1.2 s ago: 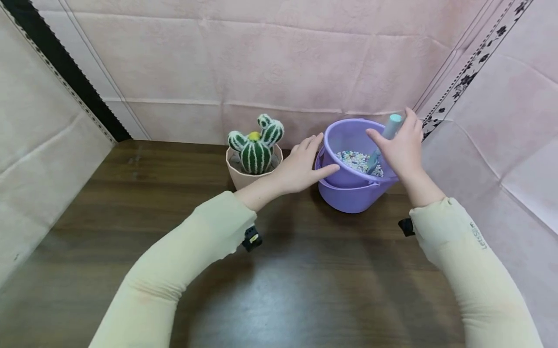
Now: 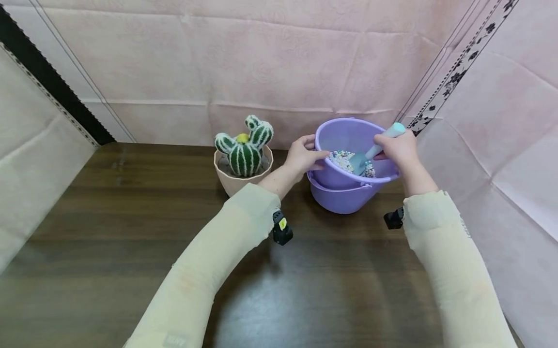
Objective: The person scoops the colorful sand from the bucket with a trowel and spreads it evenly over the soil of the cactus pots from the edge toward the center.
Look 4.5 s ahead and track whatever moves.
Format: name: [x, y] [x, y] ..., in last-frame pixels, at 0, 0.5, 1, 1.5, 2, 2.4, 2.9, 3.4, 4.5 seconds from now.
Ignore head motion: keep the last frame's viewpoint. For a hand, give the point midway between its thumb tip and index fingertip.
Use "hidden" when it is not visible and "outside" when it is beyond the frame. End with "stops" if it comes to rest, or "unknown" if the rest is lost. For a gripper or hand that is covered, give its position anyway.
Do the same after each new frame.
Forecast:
light blue trowel: [373, 152] [364, 148] [373, 146] [382, 144] [395, 143] [397, 145] [390, 143] [381, 140] [357, 140]
left hand: [322, 144] [321, 145] [321, 144] [321, 144] [321, 144] [310, 148] [292, 163] [237, 166] [217, 159]
right hand: [377, 139] [376, 136] [381, 134] [391, 133] [405, 133] [409, 134] [406, 133] [396, 130] [376, 130]

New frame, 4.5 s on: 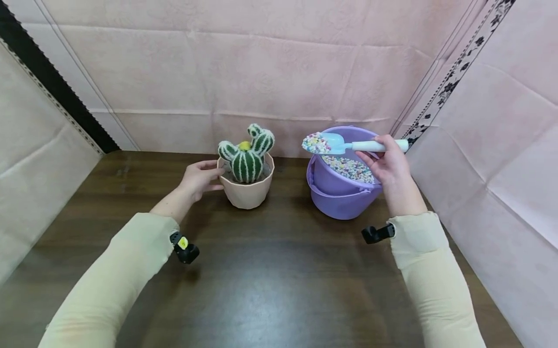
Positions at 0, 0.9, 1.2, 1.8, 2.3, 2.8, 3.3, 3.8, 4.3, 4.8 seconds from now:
light blue trowel: [352, 146] [319, 145] [309, 144] [293, 142] [273, 148] [267, 152] [268, 150] [267, 146] [268, 138] [269, 136]
cactus in beige pot: [246, 172] [223, 173] [223, 173] [213, 171] [206, 171] [207, 172] [215, 172] stops
left hand: [220, 166] [193, 167] [193, 167] [180, 165] [175, 165] [175, 165] [184, 165] stops
right hand: [373, 137] [337, 137] [327, 135] [310, 133] [292, 139] [282, 142] [282, 139] [278, 131] [276, 124] [278, 122]

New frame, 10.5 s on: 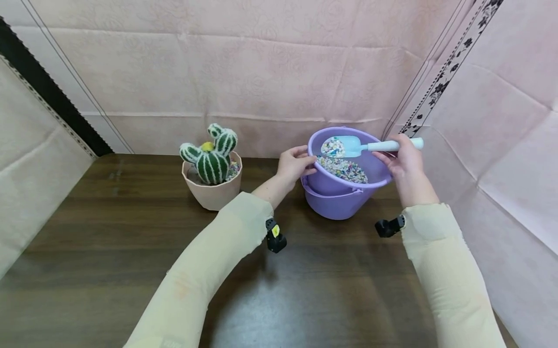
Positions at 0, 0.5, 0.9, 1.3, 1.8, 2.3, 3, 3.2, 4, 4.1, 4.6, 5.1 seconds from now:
light blue trowel: [369, 147] [372, 147] [361, 142] [348, 138] [336, 136] [328, 136] [315, 139] [310, 138] [295, 142] [295, 143] [289, 143] [285, 143]
cactus in beige pot: [212, 173] [212, 173] [212, 173] [212, 173] [212, 173] [212, 173] [219, 170] [219, 170] [223, 172] stops
left hand: [311, 152] [301, 153] [271, 167] [246, 171] [200, 173] [176, 168] [190, 163] [192, 166] [195, 165] stops
right hand: [390, 138] [395, 138] [384, 132] [371, 128] [357, 126] [347, 126] [334, 128] [327, 128] [314, 130] [313, 130] [308, 126] [305, 123]

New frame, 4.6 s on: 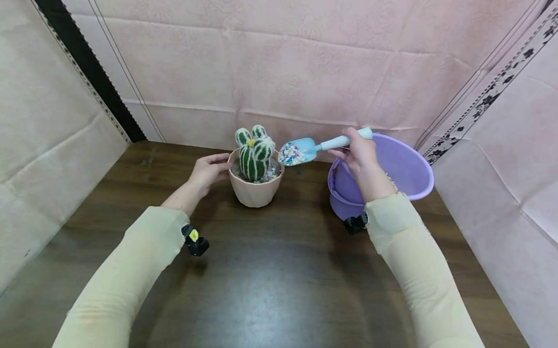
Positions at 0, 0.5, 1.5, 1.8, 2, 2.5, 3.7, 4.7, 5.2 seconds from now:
light blue trowel: [323, 146] [318, 145] [307, 141] [305, 139] [303, 139] [319, 135] [424, 150] [396, 172] [388, 168]
left hand: [228, 159] [228, 159] [228, 159] [228, 159] [228, 159] [219, 160] [333, 157] [345, 158] [346, 158]
right hand: [344, 130] [341, 126] [319, 127] [314, 126] [311, 126] [335, 121] [443, 134] [401, 158] [402, 154]

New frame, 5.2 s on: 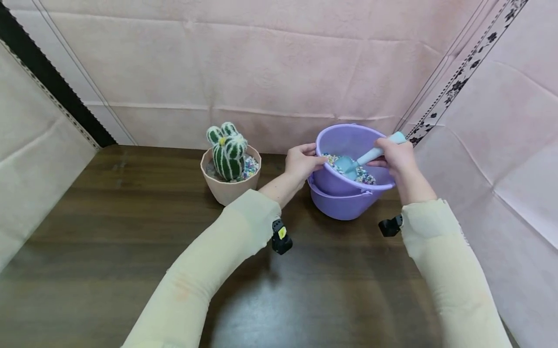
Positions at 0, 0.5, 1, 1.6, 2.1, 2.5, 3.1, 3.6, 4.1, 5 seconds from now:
light blue trowel: [364, 159] [363, 155] [367, 152] [375, 147] [377, 147] [380, 145] [375, 143] [362, 139] [347, 139] [327, 143]
cactus in beige pot: [230, 168] [230, 168] [230, 168] [230, 168] [230, 168] [230, 168] [230, 168] [233, 167] [240, 170] [247, 170]
left hand: [322, 152] [321, 151] [320, 152] [319, 152] [292, 170] [256, 183] [204, 177] [206, 168] [210, 162] [218, 162]
right hand: [377, 144] [382, 141] [388, 139] [399, 138] [401, 138] [404, 136] [399, 133] [384, 129] [370, 131] [349, 131]

